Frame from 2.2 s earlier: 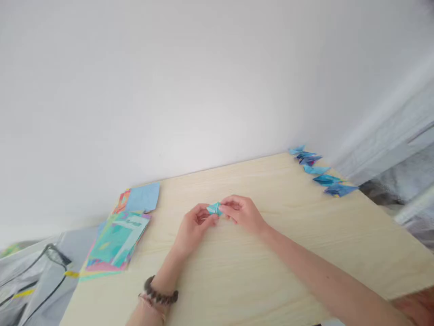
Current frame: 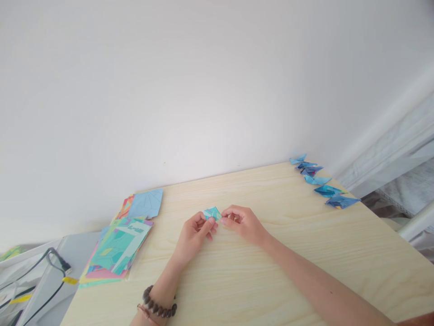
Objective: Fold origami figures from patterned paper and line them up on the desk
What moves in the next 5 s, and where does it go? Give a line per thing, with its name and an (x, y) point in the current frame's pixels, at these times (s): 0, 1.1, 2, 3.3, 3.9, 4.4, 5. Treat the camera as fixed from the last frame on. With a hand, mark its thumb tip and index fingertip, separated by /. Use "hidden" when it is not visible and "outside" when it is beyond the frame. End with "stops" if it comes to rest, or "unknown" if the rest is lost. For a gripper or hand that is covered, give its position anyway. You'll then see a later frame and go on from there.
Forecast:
teal patterned origami paper: (212, 214) (209, 218) (216, 220) (217, 239) (218, 238) (221, 234) (214, 221)
left hand: (214, 220)/(215, 224) (209, 217)/(208, 213) (218, 229)/(217, 241) (217, 228)/(212, 246) (217, 227)/(211, 240) (218, 228)/(219, 230) (212, 222)/(211, 217)
right hand: (223, 221)/(222, 220) (217, 230)/(218, 228) (223, 226)/(227, 236) (222, 234)/(233, 242) (222, 229)/(228, 238) (223, 227)/(224, 229) (224, 222)/(224, 224)

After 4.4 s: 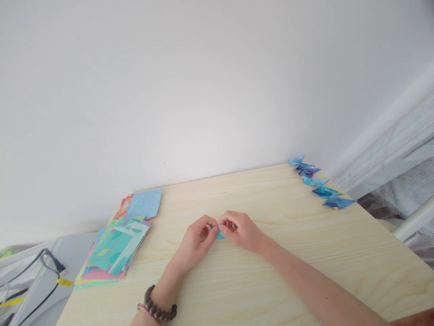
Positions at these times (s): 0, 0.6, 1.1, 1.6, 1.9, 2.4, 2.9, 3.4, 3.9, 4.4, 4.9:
teal patterned origami paper: (220, 235) (213, 222) (216, 228) (216, 223) (215, 222) (215, 217) (216, 219) (216, 221) stops
left hand: (217, 228)/(218, 230) (211, 222)/(210, 217) (213, 223)/(211, 224) (217, 228)/(218, 225) (216, 225)/(216, 222) (217, 228)/(211, 215) (212, 225)/(214, 219) (212, 229)/(215, 220) (209, 224)/(217, 223) (210, 223)/(214, 229) (208, 222)/(210, 217)
right hand: (223, 227)/(223, 229) (223, 222)/(223, 224) (222, 229)/(221, 225) (223, 223)/(223, 224) (222, 223)/(223, 225) (224, 217)/(223, 217) (225, 215)/(222, 220) (221, 226)/(220, 219) (223, 221)/(222, 224) (224, 218)/(223, 223) (223, 226)/(220, 227)

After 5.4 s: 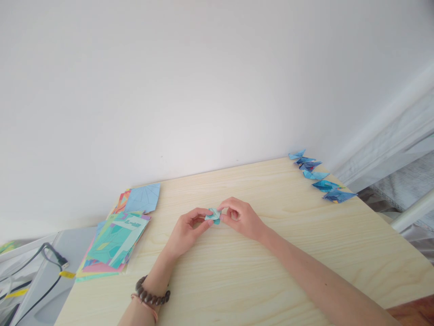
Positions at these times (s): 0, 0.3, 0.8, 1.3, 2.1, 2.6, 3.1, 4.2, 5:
left hand: (212, 221)/(213, 214) (209, 217)/(214, 215) (213, 221)/(214, 212) (208, 216)/(212, 210) (213, 220)/(214, 218) (214, 220)/(216, 222) (205, 212)/(207, 211) (196, 207)/(197, 205) (203, 214)/(200, 205)
right hand: (223, 218)/(219, 211) (222, 217)/(220, 217) (222, 218)/(221, 219) (222, 223)/(216, 216) (221, 219)/(219, 219) (221, 220)/(219, 220) (225, 212)/(222, 211) (223, 213)/(223, 212) (226, 215)/(222, 214)

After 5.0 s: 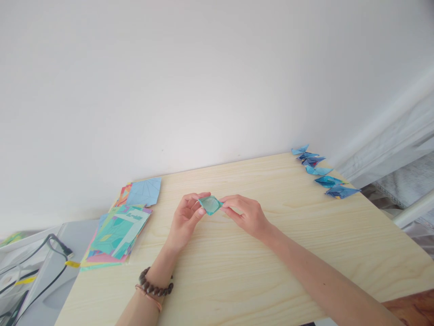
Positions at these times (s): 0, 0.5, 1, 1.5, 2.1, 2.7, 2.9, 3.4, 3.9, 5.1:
teal patterned origami paper: (211, 205) (213, 206) (212, 211) (212, 212) (212, 215) stops
left hand: (203, 208)/(201, 199) (209, 212)/(206, 205) (208, 215)/(215, 207) (210, 214)/(211, 210) (210, 215)/(211, 210) (211, 214)/(212, 214) (211, 216)/(214, 212) (211, 216)/(215, 216) (212, 216)/(215, 214) (206, 214)/(208, 220)
right hand: (227, 210)/(223, 208) (226, 213)/(222, 212) (223, 213)/(219, 216) (222, 213)/(218, 216) (223, 215)/(214, 214) (226, 216)/(220, 220) (225, 219)/(217, 220) (225, 217)/(216, 218) (223, 212)/(219, 214) (221, 210)/(221, 214)

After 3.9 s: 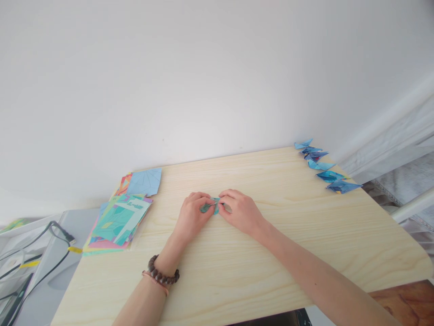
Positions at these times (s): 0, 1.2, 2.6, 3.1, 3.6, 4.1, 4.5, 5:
left hand: (213, 207)/(216, 206) (206, 205)/(209, 211) (207, 209)/(211, 211) (208, 210)/(211, 212) (208, 211)/(210, 214) (210, 216)/(212, 209) (207, 213)/(209, 206) (204, 208)/(207, 205)
right hand: (223, 203)/(219, 205) (222, 202)/(221, 205) (220, 204)/(220, 207) (219, 204)/(219, 208) (219, 206)/(219, 211) (215, 218)/(213, 207) (218, 209)/(214, 208) (218, 206)/(214, 204)

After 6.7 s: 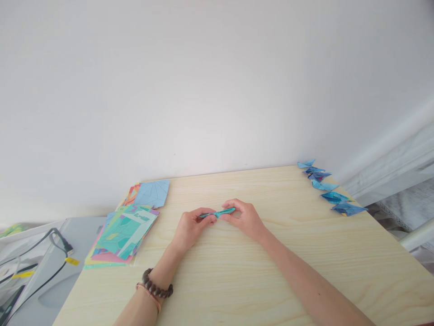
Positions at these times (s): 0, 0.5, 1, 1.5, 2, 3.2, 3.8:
right hand: (223, 217)/(223, 208) (223, 215)/(223, 206) (223, 217)/(225, 217) (223, 218)/(226, 221) (223, 220)/(224, 221) (224, 223)/(228, 224) (224, 222)/(225, 227)

